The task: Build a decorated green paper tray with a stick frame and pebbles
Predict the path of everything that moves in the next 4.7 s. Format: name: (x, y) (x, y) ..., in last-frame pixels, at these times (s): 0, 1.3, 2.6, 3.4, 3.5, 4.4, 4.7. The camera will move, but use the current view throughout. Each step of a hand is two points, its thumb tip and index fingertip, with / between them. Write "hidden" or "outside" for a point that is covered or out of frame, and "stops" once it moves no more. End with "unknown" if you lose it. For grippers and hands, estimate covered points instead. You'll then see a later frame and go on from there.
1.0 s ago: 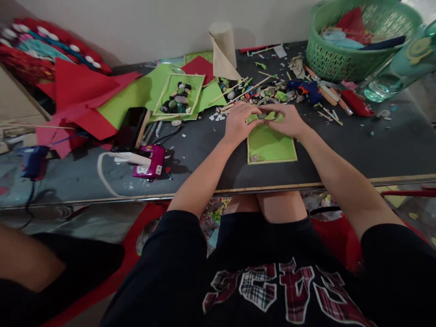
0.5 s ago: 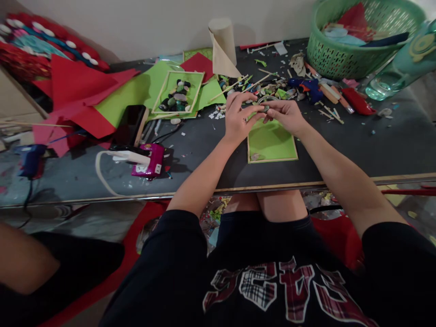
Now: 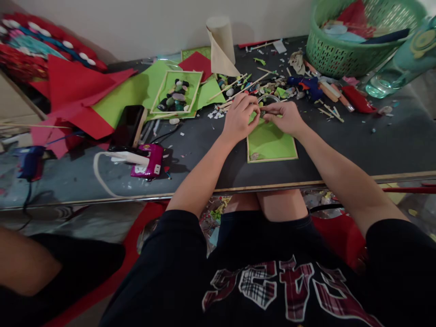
left hand: (263, 116)/(258, 114) (263, 114)/(257, 110) (259, 113)/(259, 111) (256, 106)/(249, 113) (255, 105)/(251, 113) (235, 91)/(241, 100) (231, 90)/(243, 100)
right hand: (259, 118)/(257, 112) (258, 113)/(253, 109) (255, 114)/(257, 109) (270, 104)/(260, 100) (268, 107)/(259, 105) (264, 122)/(263, 113) (264, 120)/(265, 117)

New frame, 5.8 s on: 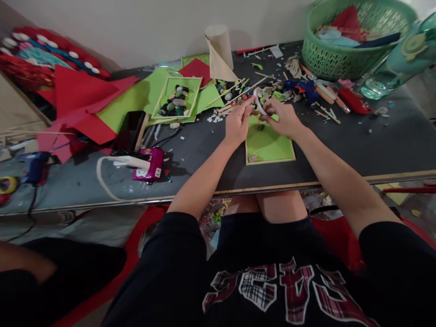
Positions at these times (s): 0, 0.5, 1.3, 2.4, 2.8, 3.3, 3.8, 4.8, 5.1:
white tape roll: (260, 103) (267, 101) (266, 100) (268, 109) (270, 110) (269, 109) (271, 108) (287, 86) (292, 91)
left hand: (250, 107)/(256, 102) (235, 100)/(238, 98) (252, 110)/(252, 95) (262, 116)/(258, 112) (261, 116)/(256, 99) (265, 120)/(261, 115) (265, 121)/(260, 117) (260, 118)/(261, 114) (259, 115)/(260, 117)
right hand: (258, 118)/(257, 110) (263, 118)/(257, 111) (264, 119)/(259, 116) (258, 112)/(258, 113) (261, 115)/(260, 118) (261, 119)/(262, 119) (258, 121)/(262, 122) (278, 94)/(279, 97) (274, 100)/(279, 102)

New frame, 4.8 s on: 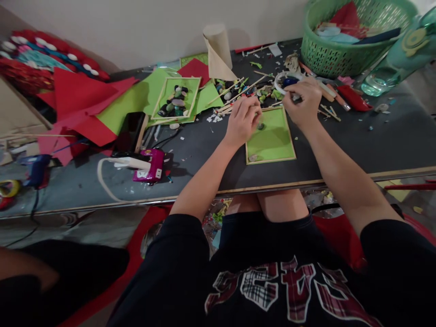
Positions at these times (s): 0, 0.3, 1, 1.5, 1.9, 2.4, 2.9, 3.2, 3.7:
white tape roll: (286, 84) (290, 89) stops
left hand: (260, 117)/(261, 113) (258, 114)/(259, 115) (264, 115)/(256, 104) (262, 116)/(257, 107) (262, 113)/(259, 104) (260, 133)/(260, 126) stops
right hand: (277, 93)/(278, 95) (273, 98)/(278, 101) (257, 113)/(261, 112) (256, 114)/(260, 110) (256, 112)/(261, 113) (257, 122)/(261, 121) (258, 125)/(262, 123) (259, 125)/(262, 123) (256, 124)/(263, 115)

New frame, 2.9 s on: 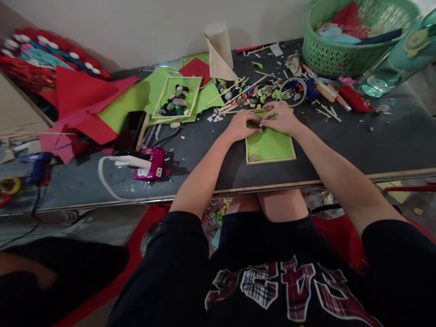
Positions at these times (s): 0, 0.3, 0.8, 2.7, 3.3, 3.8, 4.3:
light blue paper sheet: (339, 37) (339, 37) (339, 37) outside (260, 52) stops
dark blue long-handled cutters: (381, 38) (381, 38) (381, 38) (381, 38) (360, 17) outside (269, 16)
right hand: (259, 125)/(263, 123) (259, 125)/(263, 123) (257, 124)/(264, 115) (273, 35)/(277, 34) unknown

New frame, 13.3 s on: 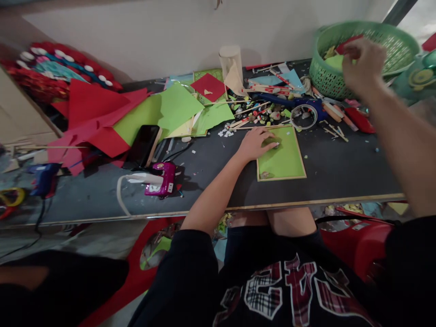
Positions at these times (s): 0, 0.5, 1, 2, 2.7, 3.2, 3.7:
white tape roll: (304, 116) (304, 116) (304, 116) (304, 116) (302, 113) (299, 103) (256, 104)
green paper tray with stick frame: (279, 153) (279, 153) (279, 153) (273, 148) (278, 143) stops
left hand: (275, 143)/(274, 138) (271, 143)/(272, 142) (270, 136)/(278, 131) (253, 130)/(250, 133) (254, 127)/(252, 131) (255, 128)/(254, 129) (257, 131)/(255, 132)
right hand: (348, 58)/(343, 51) (271, 147)/(269, 142) (270, 143)/(270, 133) (263, 128)/(265, 119) (305, 113)/(304, 109) (299, 112)/(303, 110) (308, 104)/(322, 100)

